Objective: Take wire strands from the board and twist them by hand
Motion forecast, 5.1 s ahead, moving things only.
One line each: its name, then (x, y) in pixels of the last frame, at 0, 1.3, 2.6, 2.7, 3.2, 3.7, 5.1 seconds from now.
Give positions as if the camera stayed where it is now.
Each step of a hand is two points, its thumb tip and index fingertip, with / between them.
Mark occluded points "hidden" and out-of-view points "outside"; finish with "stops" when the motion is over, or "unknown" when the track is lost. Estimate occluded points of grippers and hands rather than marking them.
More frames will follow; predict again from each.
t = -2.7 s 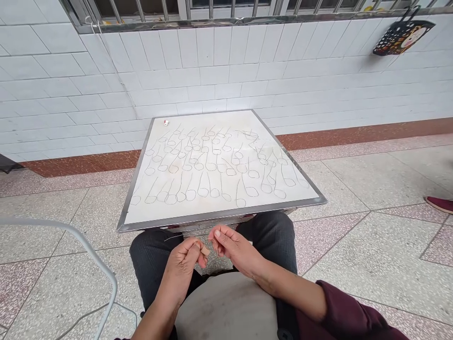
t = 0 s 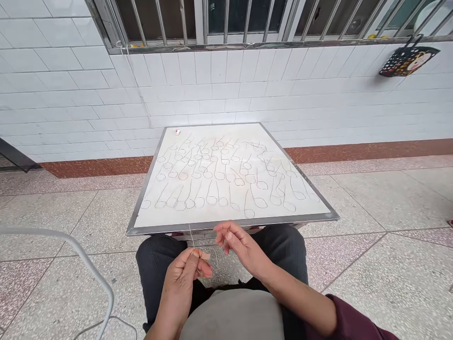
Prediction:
thin wire strand: (195, 247) (200, 249) (204, 241) stops
left hand: (197, 250)/(208, 261) (205, 251)/(211, 257) (205, 249)/(206, 240) (205, 249)/(206, 239) (204, 251)/(205, 240) (204, 253)/(208, 245) (207, 255)/(210, 245)
right hand: (224, 231)/(217, 231) (217, 249)/(211, 249) (219, 243)/(217, 244) (219, 242)/(217, 244) (218, 241)/(215, 243) (217, 247)/(216, 246) (219, 247)/(213, 245)

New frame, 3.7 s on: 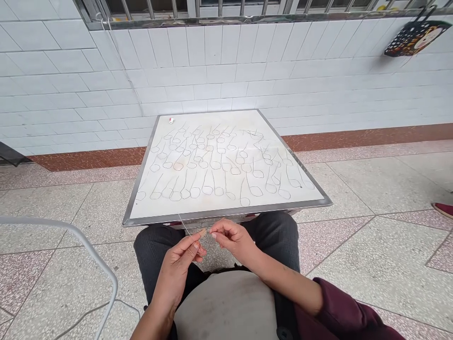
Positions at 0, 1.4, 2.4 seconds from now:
left hand: (198, 242)/(202, 233) (201, 244)/(204, 234) (196, 238)/(196, 222)

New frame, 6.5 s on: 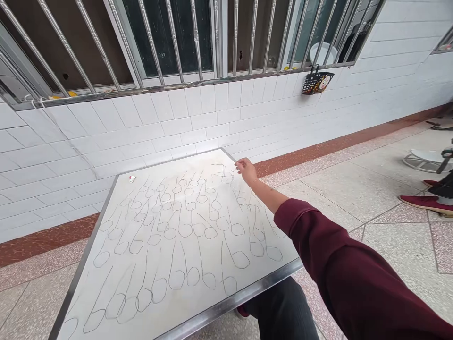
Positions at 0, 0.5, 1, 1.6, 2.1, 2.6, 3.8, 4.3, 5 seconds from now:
thin wire strand: (231, 170) (229, 178) (181, 334) outside outside outside outside outside outside
right hand: (236, 165)/(235, 164) (240, 168)/(236, 168) (198, 297)/(197, 293) outside outside outside outside outside outside

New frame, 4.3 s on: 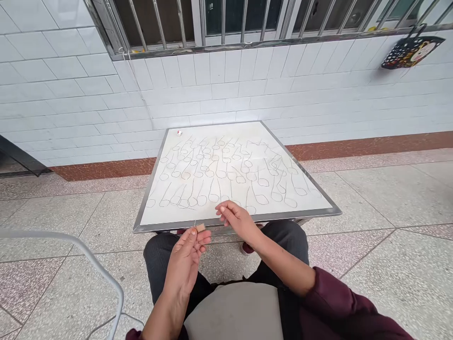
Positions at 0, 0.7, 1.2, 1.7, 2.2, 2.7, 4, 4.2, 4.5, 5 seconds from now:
thin wire strand: (204, 220) (200, 237) (201, 228) (200, 240) (187, 240) (187, 242) (210, 243) (209, 249) (209, 255) (212, 250)
left hand: (198, 229)/(200, 229) (191, 228)/(193, 226) (192, 231)/(196, 234) (204, 241)/(209, 258) (206, 241)/(212, 253) (206, 247)/(210, 262) (212, 250)/(223, 262) (210, 249)/(222, 263) (211, 250)/(222, 267) (213, 253)/(224, 271)
right hand: (217, 214)/(213, 214) (211, 237)/(206, 237) (216, 227)/(207, 225) (215, 242)/(199, 233) (212, 256)/(197, 237) (213, 252)/(200, 244) (207, 232)/(209, 236) (207, 236)/(209, 236) (207, 247)/(210, 237) (212, 228)/(217, 222)

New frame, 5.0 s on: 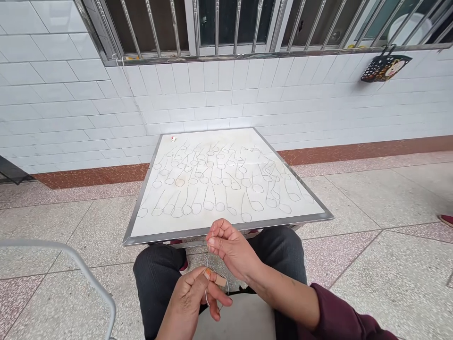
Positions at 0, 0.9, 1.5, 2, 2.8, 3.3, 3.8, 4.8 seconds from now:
thin wire strand: (208, 264) (209, 264) (206, 264) (189, 254) (192, 251) (194, 254) (190, 252) (197, 250)
left hand: (210, 268)/(221, 287) (210, 270)/(217, 293) (209, 268)/(221, 284) (194, 258)/(206, 272) (194, 258)/(204, 264) (198, 259)/(209, 260) (194, 256)/(202, 270) (199, 253)/(205, 265)
right hand: (208, 242)/(213, 234) (222, 225)/(215, 227) (219, 227)/(215, 229) (208, 263)/(210, 261) (211, 252)/(210, 250) (212, 253)/(208, 254) (207, 265)/(206, 255) (210, 257)/(206, 256)

